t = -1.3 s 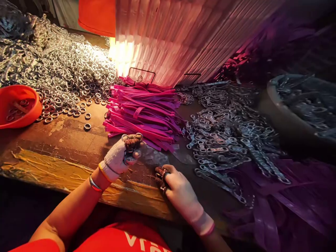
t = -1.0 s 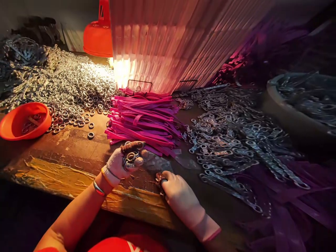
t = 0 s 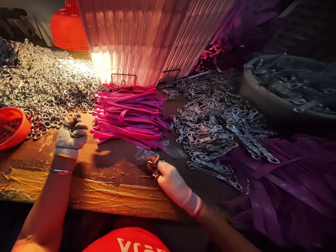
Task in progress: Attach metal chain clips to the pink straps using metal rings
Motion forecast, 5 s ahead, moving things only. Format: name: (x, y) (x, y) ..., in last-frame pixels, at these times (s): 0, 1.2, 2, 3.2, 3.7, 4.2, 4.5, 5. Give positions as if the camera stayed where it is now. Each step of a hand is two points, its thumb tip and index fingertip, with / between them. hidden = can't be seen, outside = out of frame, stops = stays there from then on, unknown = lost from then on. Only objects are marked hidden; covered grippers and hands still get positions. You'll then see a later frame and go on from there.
handful of metal rings: (75, 127) (136, 167) hidden hidden hidden hidden hidden hidden
pink strap: hidden hidden hidden (114, 158) (116, 160) (115, 160) (116, 163) (114, 165)
metal chain clip: hidden hidden hidden hidden hidden (151, 167) (153, 168) (145, 173)
left hand: (75, 120)/(75, 119) (145, 163)/(139, 174) (150, 153)/(155, 146) (144, 165)/(143, 172) (137, 171)/(142, 174) (144, 169)/(144, 177) (142, 174)/(147, 178) (139, 175)/(143, 179)
right hand: (152, 167)/(145, 162) (153, 169)/(147, 159) (162, 170)/(156, 170) (157, 179)/(150, 176) (158, 178)/(153, 176) (158, 177)/(147, 169) (159, 174)/(149, 166) (153, 177)/(152, 176)

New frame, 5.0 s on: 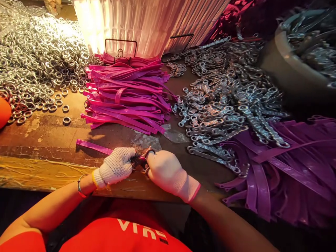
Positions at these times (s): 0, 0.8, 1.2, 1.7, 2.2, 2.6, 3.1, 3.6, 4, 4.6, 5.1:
handful of metal rings: hidden (125, 162) (132, 160) (125, 158) (117, 169) (111, 157) (115, 158) (119, 158) (123, 159) hidden hidden
pink strap: (108, 151) (108, 149) (109, 150) (106, 150) (100, 149) (120, 157) (119, 155) (116, 151) (104, 147) stops
pink strap: hidden hidden hidden hidden hidden hidden hidden hidden (116, 122) (117, 134) (118, 133)
metal chain clip: (142, 158) (158, 162) hidden hidden hidden (152, 166) hidden hidden hidden hidden hidden
metal chain clip: hidden hidden hidden hidden hidden hidden hidden hidden (152, 159) (145, 159) (147, 160)
left hand: (135, 161)/(139, 164) (132, 141)/(144, 151) (142, 159)/(146, 158) (139, 152)/(137, 155) (133, 149)/(128, 157) (120, 137)/(123, 141) (134, 128)/(138, 128) unknown

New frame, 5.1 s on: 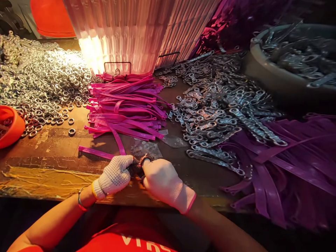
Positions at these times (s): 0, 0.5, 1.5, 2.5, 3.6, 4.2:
handful of metal rings: hidden hidden (117, 164) hidden (94, 160) hidden
pink strap: (119, 141) (120, 158) (91, 165) stops
pink strap: hidden hidden hidden hidden (100, 145) (122, 161)
right hand: (147, 171)/(145, 168) (161, 164)/(161, 160) (129, 156)/(133, 149) (140, 165)/(123, 146) (116, 155)/(117, 158) (139, 163)/(131, 160)

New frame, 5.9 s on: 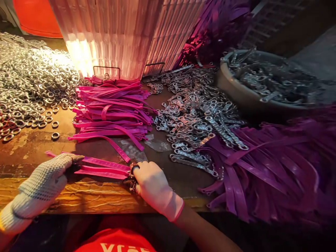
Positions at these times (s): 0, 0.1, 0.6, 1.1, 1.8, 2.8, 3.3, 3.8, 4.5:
handful of metal rings: hidden hidden (118, 167) (117, 169) (116, 172) (114, 157) hidden hidden hidden
pink strap: (97, 162) (100, 161) (78, 167) (78, 167) hidden hidden hidden hidden hidden
pink strap: hidden hidden hidden hidden hidden (97, 142) (100, 147) (102, 146) (103, 146)
metal chain clip: hidden hidden hidden (131, 171) (133, 174) (133, 161) hidden hidden hidden
left hand: (79, 170)/(81, 162) (89, 164)/(92, 158) (121, 149)/(127, 151) unknown
right hand: (135, 176)/(137, 175) (154, 162)/(154, 158) (186, 141)/(184, 139) (128, 165)/(120, 163) (138, 165)/(128, 151) (139, 171)/(128, 166) (135, 167)/(131, 170) (131, 170)/(125, 169) (131, 163)/(125, 158)

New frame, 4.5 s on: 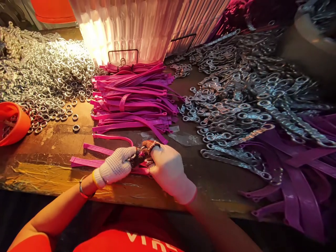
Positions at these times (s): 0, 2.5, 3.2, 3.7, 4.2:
handful of metal rings: hidden (128, 187) (126, 188) (137, 177) hidden
pink strap: (121, 138) (119, 151) (119, 150) (120, 149) hidden
left hand: (138, 159)/(138, 164) (137, 167)/(136, 171) (152, 173)/(142, 179) (157, 159)/(152, 163) (163, 141)/(165, 139)
right hand: (152, 157)/(146, 151) (161, 175)/(141, 171) (150, 170)/(150, 177) (161, 172)/(161, 174) (186, 153)/(175, 144)

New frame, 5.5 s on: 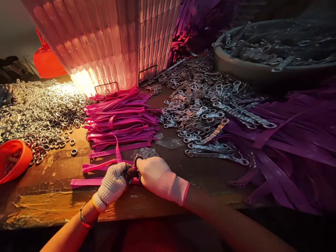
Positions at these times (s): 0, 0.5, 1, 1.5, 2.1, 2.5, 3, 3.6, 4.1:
handful of metal rings: hidden hidden (120, 174) (123, 175) (127, 177) hidden hidden hidden hidden
pink strap: (118, 148) (119, 163) (109, 159) (109, 159) (109, 159) (109, 159) hidden hidden hidden
pink strap: hidden hidden hidden hidden hidden (119, 149) (116, 152) (111, 159) (112, 159)
left hand: (133, 171)/(133, 178) (103, 165)/(103, 161) (122, 156)/(131, 162) unknown
right hand: (143, 171)/(139, 167) (154, 167)/(153, 165) (199, 143)/(198, 148) (139, 175)/(127, 163) (141, 181)/(141, 181) (168, 165)/(159, 160) (162, 167)/(146, 154) (144, 166)/(144, 172) (144, 168)/(144, 169)

